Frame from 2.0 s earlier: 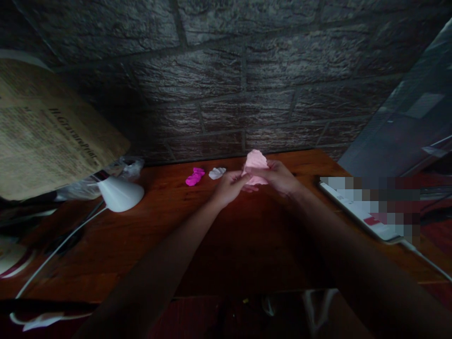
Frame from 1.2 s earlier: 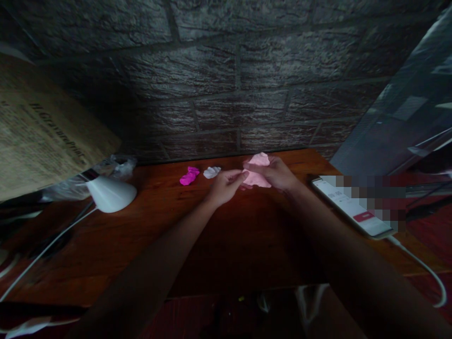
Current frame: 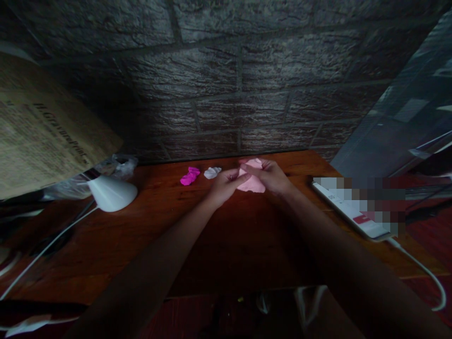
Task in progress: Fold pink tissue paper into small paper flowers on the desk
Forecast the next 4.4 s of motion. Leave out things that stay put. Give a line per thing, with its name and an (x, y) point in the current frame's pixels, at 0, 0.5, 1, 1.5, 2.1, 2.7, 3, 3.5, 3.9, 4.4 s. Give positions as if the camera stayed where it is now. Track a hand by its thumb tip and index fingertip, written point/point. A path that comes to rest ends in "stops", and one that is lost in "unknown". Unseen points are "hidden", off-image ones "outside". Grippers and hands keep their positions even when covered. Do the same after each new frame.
pale pink tissue paper sheet: (251, 176) (255, 166) (254, 166) (250, 164) (248, 166) (251, 163) (252, 162) (252, 162) (253, 162) (256, 160)
left hand: (250, 174)/(246, 181) (253, 176)/(253, 178) (251, 174)/(250, 174) (244, 167)/(245, 174) (243, 165)/(243, 175) (247, 169)/(249, 180) stops
right hand: (241, 168)/(240, 165) (250, 155)/(250, 156) (252, 153)/(253, 161) (247, 159)/(249, 162) (243, 162)/(249, 164) (243, 163)/(247, 167) (243, 163)/(247, 165) (241, 167)/(245, 169) (242, 165)/(245, 166) (244, 164)/(246, 163)

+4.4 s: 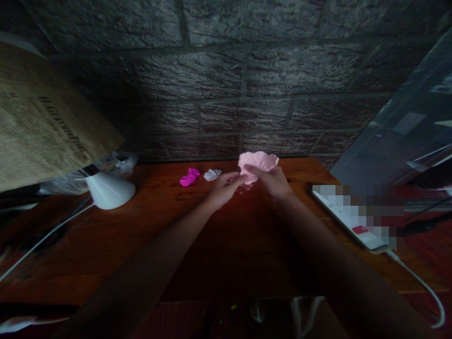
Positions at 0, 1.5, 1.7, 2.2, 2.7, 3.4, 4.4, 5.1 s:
pale pink tissue paper sheet: (256, 165) (254, 167) (253, 166) (249, 168) (247, 167) (246, 168) (245, 176) (251, 175)
left hand: (247, 176)/(248, 181) (244, 173)/(242, 173) (243, 171)/(241, 172) (242, 169)/(238, 174) (236, 164)/(235, 174) (236, 163)/(237, 167) (237, 164)/(240, 170) (243, 170)/(239, 184)
right hand: (244, 168)/(246, 167) (242, 172)/(244, 170) (241, 171)/(243, 169) (240, 173)/(241, 173) (238, 176)/(240, 178) (237, 173)/(239, 178) (240, 168)/(243, 179) (246, 163)/(246, 166)

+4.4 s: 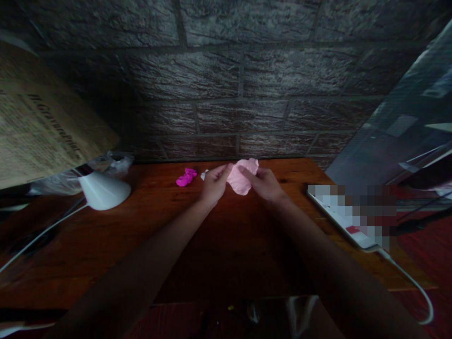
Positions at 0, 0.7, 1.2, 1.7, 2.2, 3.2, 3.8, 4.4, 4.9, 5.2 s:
left hand: (235, 165)/(238, 170) (240, 170)/(237, 185) (245, 172)/(241, 186) (244, 173)/(240, 187) (243, 173)/(241, 183) (239, 169)/(237, 179) (234, 167)/(234, 175) (237, 172)/(236, 169) (240, 176)/(242, 173) (236, 173)/(236, 170)
right hand: (237, 168)/(240, 179) (243, 164)/(244, 167) (241, 163)/(239, 167) (238, 170)/(243, 174) (238, 167)/(239, 172) (243, 168)/(242, 166) (238, 169)/(242, 177) (243, 166)/(245, 165) (242, 174)/(240, 171) (239, 176)/(234, 170)

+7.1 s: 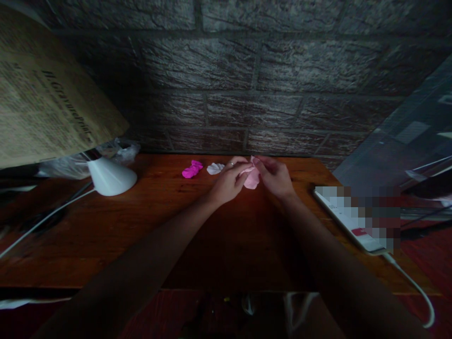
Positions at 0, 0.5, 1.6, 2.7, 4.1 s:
left hand: (248, 172)/(257, 169) (249, 172)/(243, 162) (244, 168)/(246, 165) (245, 169)/(245, 160) (248, 168)/(249, 174)
right hand: (252, 160)/(249, 160) (249, 166)/(243, 168) (243, 176)/(237, 168) (248, 170)/(246, 164) (250, 167)/(251, 157)

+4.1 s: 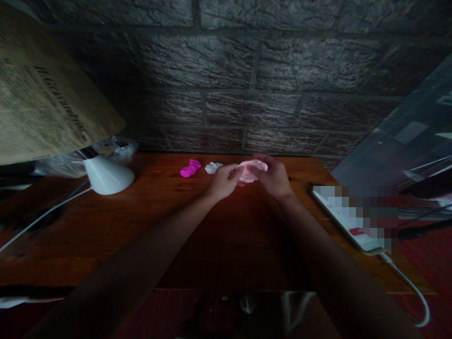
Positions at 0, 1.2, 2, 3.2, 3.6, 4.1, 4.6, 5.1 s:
pale pink tissue paper sheet: (251, 169) (248, 171) (243, 166) (246, 162) (243, 163) (241, 167) (239, 168) (237, 177)
left hand: (247, 167)/(248, 173) (250, 170)/(251, 172) (243, 166)/(244, 161) (242, 164)/(240, 160) (242, 163)/(240, 170) (237, 162)/(240, 159) (235, 160)/(248, 168) (244, 161)/(253, 166)
right hand: (249, 167)/(251, 157) (248, 169)/(247, 156) (245, 167)/(243, 167) (240, 168)/(243, 171) (238, 164)/(244, 182) (235, 173)/(244, 187) (233, 173)/(240, 191) (229, 184)/(238, 196)

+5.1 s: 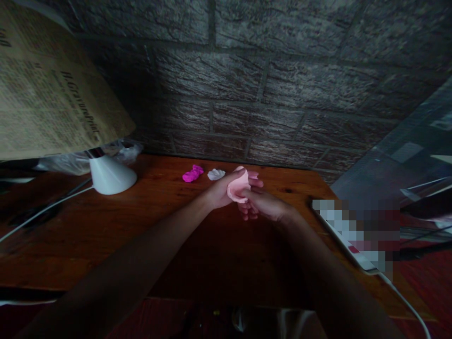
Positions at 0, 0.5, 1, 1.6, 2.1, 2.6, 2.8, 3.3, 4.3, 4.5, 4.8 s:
pale pink tissue paper sheet: (239, 186) (237, 182) (233, 178) (232, 178) (231, 178) (233, 179) (231, 180) (235, 180) (246, 173) stops
left hand: (247, 170)/(256, 176) (248, 166)/(249, 170) (241, 159)/(241, 167) (237, 153)/(236, 165) (236, 154)/(236, 165) (234, 152)/(238, 165) (230, 152)/(237, 165) (232, 152)/(241, 170) (240, 166)/(236, 170) (240, 167)/(238, 169) (240, 164)/(238, 166)
right hand: (230, 192)/(239, 205) (229, 181)/(235, 203) (228, 181)/(234, 199) (228, 183)/(230, 199) (226, 184)/(229, 194) (227, 183)/(221, 198) (224, 183)/(221, 200) (227, 180)/(225, 195) (246, 174)/(246, 175) stops

